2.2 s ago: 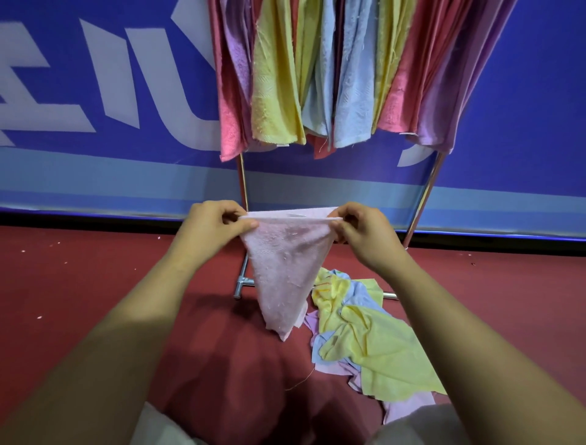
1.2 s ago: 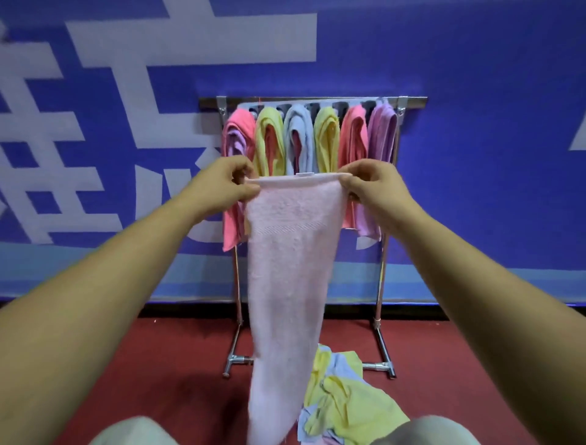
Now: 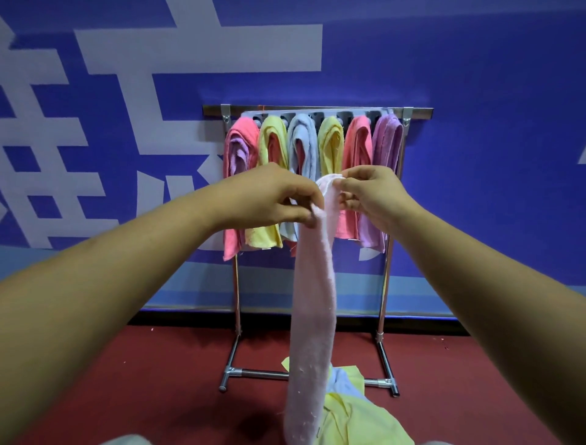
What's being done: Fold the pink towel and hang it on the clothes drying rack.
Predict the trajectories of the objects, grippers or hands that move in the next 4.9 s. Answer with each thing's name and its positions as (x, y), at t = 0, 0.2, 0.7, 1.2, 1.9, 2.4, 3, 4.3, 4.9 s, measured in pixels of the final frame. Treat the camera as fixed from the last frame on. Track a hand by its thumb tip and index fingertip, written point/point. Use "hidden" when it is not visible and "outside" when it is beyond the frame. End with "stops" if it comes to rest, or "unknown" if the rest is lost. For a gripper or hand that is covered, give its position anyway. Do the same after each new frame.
light pink towel: (312, 307) (304, 307) (287, 302) (298, 298) (295, 303) (290, 302) (305, 290) (319, 252) (344, 185)
left hand: (310, 214)/(322, 209) (327, 208)/(322, 210) (304, 182)/(296, 193) (294, 212)/(278, 218) (292, 196)/(277, 202) (299, 196)/(289, 197) (308, 299)/(301, 289) (326, 210)/(323, 223) (335, 150)/(342, 154)
right hand: (336, 184)/(335, 185) (324, 190)/(324, 189) (308, 184)/(298, 186) (313, 200)/(307, 198) (318, 197)/(318, 203) (304, 194)/(302, 197) (315, 158)/(312, 163) (344, 188)/(346, 194) (357, 143)/(362, 150)

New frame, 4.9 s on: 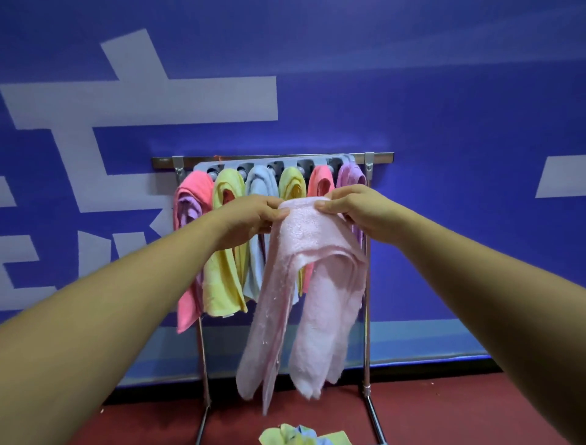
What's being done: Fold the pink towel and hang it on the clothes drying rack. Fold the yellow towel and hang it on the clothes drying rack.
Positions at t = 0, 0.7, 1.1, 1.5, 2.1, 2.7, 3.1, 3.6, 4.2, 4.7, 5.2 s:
light pink towel: (307, 248) (285, 214) (284, 231) (284, 235) (278, 271) stops
yellow towel: (300, 441) (300, 441) (300, 441) (300, 441) (300, 441) (300, 441) outside (302, 412) (259, 430) outside (249, 440)
left hand: (291, 214)/(300, 217) (288, 156)/(279, 152) (278, 175)/(283, 170) (296, 188)/(290, 170) (284, 354)/(280, 350) outside outside (303, 429)/(305, 426) (252, 383)/(255, 377) (256, 417)/(256, 408) (211, 378)/(213, 374)
right hand: (315, 207)/(321, 215) (300, 158)/(309, 156) (313, 172)/(310, 176) (301, 207)/(294, 197) (319, 352)/(327, 340) outside outside (328, 422)/(329, 431) (295, 382)/(301, 396) (262, 403)/(264, 413) (261, 411)/(265, 405)

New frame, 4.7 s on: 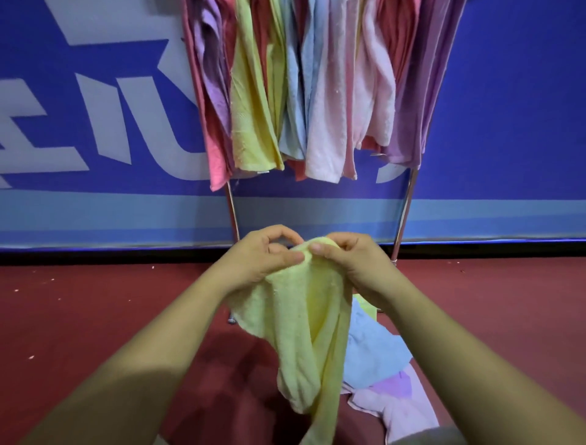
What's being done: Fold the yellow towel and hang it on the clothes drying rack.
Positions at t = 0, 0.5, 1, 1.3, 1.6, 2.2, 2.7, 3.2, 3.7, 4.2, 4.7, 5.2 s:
yellow towel: (307, 321) (296, 277) (281, 309) (273, 325) (290, 309) (302, 305) (294, 325) (312, 297) (305, 275) (329, 198) (362, 217) (390, 242)
left hand: (305, 258)/(303, 251) (252, 219)/(255, 217) (266, 243)/(269, 245) (283, 254)/(286, 247) (277, 313)/(267, 315) (280, 261)/(289, 241) (297, 253)/(291, 263) (272, 259)/(266, 265) (255, 177)/(255, 175) (240, 13)/outside (291, 35)/(300, 24) (407, 63)/(425, 61)
right hand: (311, 245)/(313, 256) (308, 255)/(312, 250) (298, 245)/(300, 252) (283, 258)/(293, 271) (326, 223)/(324, 228) (344, 222)/(341, 230) (298, 261)/(297, 264) (332, 236)/(344, 241) (345, 180)/(358, 185) (414, 10)/(426, 13) (433, 11)/(429, 22) (390, 58)/(387, 62)

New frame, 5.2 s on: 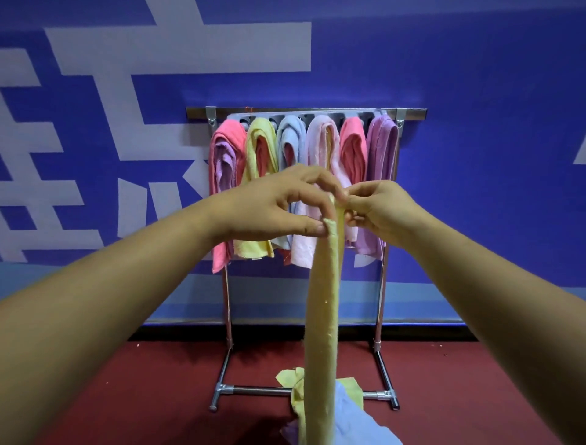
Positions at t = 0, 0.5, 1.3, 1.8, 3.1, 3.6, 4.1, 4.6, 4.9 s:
yellow towel: (322, 321) (290, 310) (302, 313) (295, 305) (293, 306) (305, 275) (342, 263) (367, 188) (363, 168)
left hand: (329, 229)/(339, 227) (309, 189)/(302, 187) (294, 228)/(272, 226) (294, 190)/(297, 184) (286, 311)/(288, 307) (313, 233)/(320, 235) (341, 234)/(328, 242) (366, 150)/(363, 162) (364, 123)/(355, 129)
right hand: (337, 204)/(336, 205) (317, 192)/(306, 192) (314, 209)/(315, 213) (323, 185)/(323, 186) (380, 191)/(388, 194) (322, 256)/(312, 261) (360, 208)/(360, 218) (387, 145)/(387, 156) (376, 114)/(381, 123)

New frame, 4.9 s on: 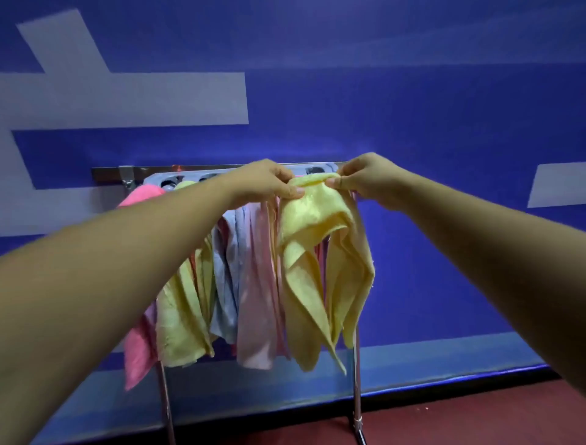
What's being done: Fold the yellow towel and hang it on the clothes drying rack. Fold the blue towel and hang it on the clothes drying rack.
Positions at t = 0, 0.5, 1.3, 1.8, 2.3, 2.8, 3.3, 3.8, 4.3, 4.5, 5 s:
yellow towel: (316, 243) (301, 256) (297, 261) (301, 265) (290, 306) stops
left hand: (309, 193)/(300, 200) (285, 175)/(288, 172) (295, 207)/(289, 192) (294, 223)/(289, 203) (265, 393)/(261, 379) outside outside outside outside outside outside
right hand: (323, 180)/(331, 189) (323, 173)/(313, 178) (315, 217)/(306, 212) (327, 234)/(321, 233) (318, 381)/(325, 363) outside outside outside outside outside outside

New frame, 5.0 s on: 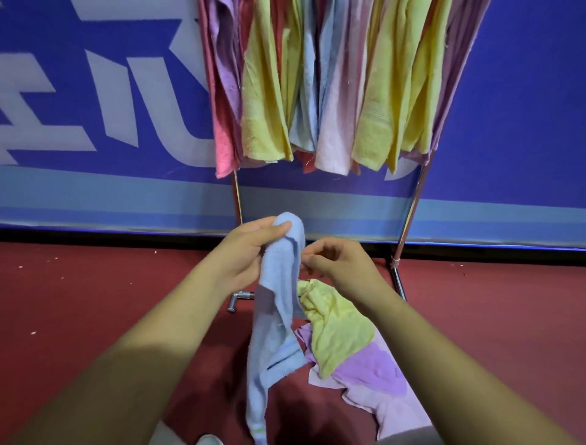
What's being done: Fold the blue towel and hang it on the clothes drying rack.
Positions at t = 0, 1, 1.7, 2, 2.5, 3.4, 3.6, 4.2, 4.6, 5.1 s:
light blue striped towel: (277, 317) (267, 306) (267, 311) (271, 315) (276, 322) (272, 316) (274, 310) (279, 297) (323, 181) (346, 186)
left hand: (291, 228)/(297, 232) (246, 229)/(243, 235) (245, 233)/(249, 238) (261, 245)/(259, 228) (290, 252)/(296, 249) (250, 255)/(259, 248) (247, 246)/(256, 247) (253, 221)/(258, 224) outside outside
right hand: (305, 259)/(302, 259) (309, 275)/(319, 270) (329, 252)/(311, 254) (309, 260)/(301, 264) (292, 262)/(301, 263) (317, 275)/(330, 278) (319, 256)/(325, 262) (339, 233)/(334, 232) (437, 9)/outside outside

